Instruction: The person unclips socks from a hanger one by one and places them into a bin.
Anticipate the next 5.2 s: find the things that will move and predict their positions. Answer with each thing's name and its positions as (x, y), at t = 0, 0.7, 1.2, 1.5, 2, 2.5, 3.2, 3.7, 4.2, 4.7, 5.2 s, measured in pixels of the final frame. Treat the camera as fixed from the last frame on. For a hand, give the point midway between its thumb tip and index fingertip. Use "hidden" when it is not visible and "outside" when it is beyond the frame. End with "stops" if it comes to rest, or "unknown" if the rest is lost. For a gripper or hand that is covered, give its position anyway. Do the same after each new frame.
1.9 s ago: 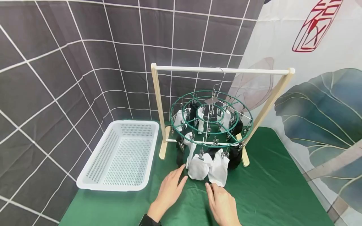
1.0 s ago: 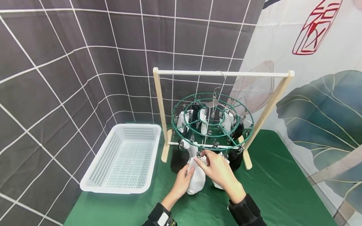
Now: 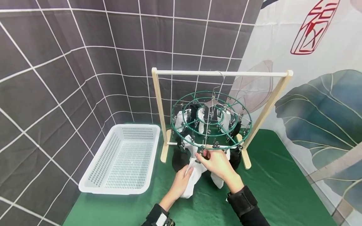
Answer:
white sock: (192, 179) (192, 177) (181, 167) (158, 150) (142, 142) (142, 152) (143, 151) (141, 152) (137, 154) stops
left hand: (195, 169) (194, 169) (182, 162) (159, 145) (143, 135) (144, 145) (144, 148) (151, 144) (187, 134) (193, 140) (189, 138)
right hand: (203, 158) (203, 159) (205, 158) (208, 159) (208, 159) (209, 159) (206, 158) (205, 157) (207, 158) (205, 159) (227, 157)

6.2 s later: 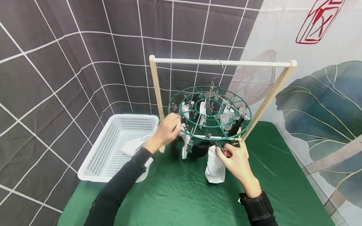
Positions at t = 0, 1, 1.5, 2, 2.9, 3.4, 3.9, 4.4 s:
white sock: (214, 166) (205, 164) (196, 166) (193, 164) (145, 140) (139, 145) (138, 147) (137, 148)
left hand: (182, 124) (204, 156) (201, 153) (198, 152) (154, 128) (144, 135) (140, 140) (141, 143)
right hand: (226, 154) (219, 153) (218, 154) stops

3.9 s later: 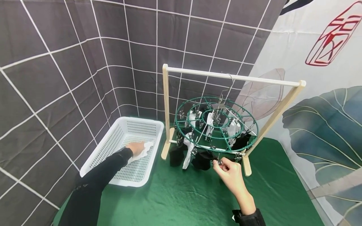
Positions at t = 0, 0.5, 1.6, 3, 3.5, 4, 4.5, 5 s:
black sock: (202, 160) (202, 160) (202, 160) (202, 160) (202, 160) (199, 166) (194, 174) (193, 176)
left hand: (144, 145) (145, 147) (195, 143) (191, 138) (182, 144) (202, 158) (202, 160) (203, 165)
right hand: (222, 168) (222, 167) (217, 168) (206, 150) (204, 149) (206, 148) (206, 150) (206, 152)

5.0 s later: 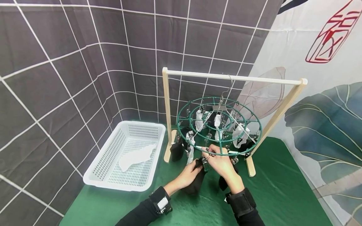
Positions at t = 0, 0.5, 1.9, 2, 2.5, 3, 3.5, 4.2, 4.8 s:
black sock: (196, 179) (194, 178) (140, 155) (141, 155) (143, 154) (143, 154) (136, 155) stops
left hand: (205, 166) (203, 165) (147, 153) (146, 153) (145, 151) (145, 150) (161, 133) (198, 140) (195, 141)
right hand: (209, 153) (210, 155) (213, 155) (213, 155) (213, 156) (215, 155) (214, 155) (212, 156) (221, 161)

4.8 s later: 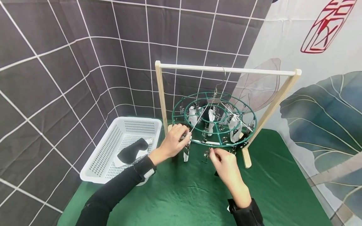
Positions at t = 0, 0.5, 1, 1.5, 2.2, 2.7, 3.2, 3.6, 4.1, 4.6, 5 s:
black sock: (217, 172) (217, 172) (220, 176) (204, 171) (197, 171) (191, 167) (190, 167) (190, 165) (185, 160) (168, 145) (158, 138)
left hand: (190, 135) (189, 133) (203, 136) (205, 141) (192, 133) (180, 140) (190, 157) (190, 159) (186, 153) (173, 136) (163, 131)
right hand: (216, 155) (229, 152) (220, 155) (213, 156) (206, 156) (202, 156) (203, 156) (203, 159) stops

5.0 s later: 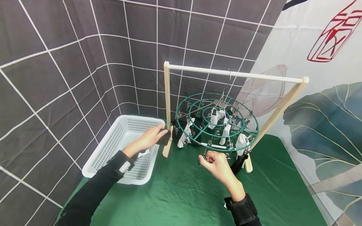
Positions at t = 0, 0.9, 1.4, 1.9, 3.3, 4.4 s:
black sock: (162, 138) (146, 146) (148, 145) (147, 145) (137, 148) (137, 148)
left hand: (167, 132) (150, 140) (149, 142) (149, 140) (205, 146) (192, 134)
right hand: (209, 161) (209, 162) (209, 161) (208, 161) (206, 161) (237, 154)

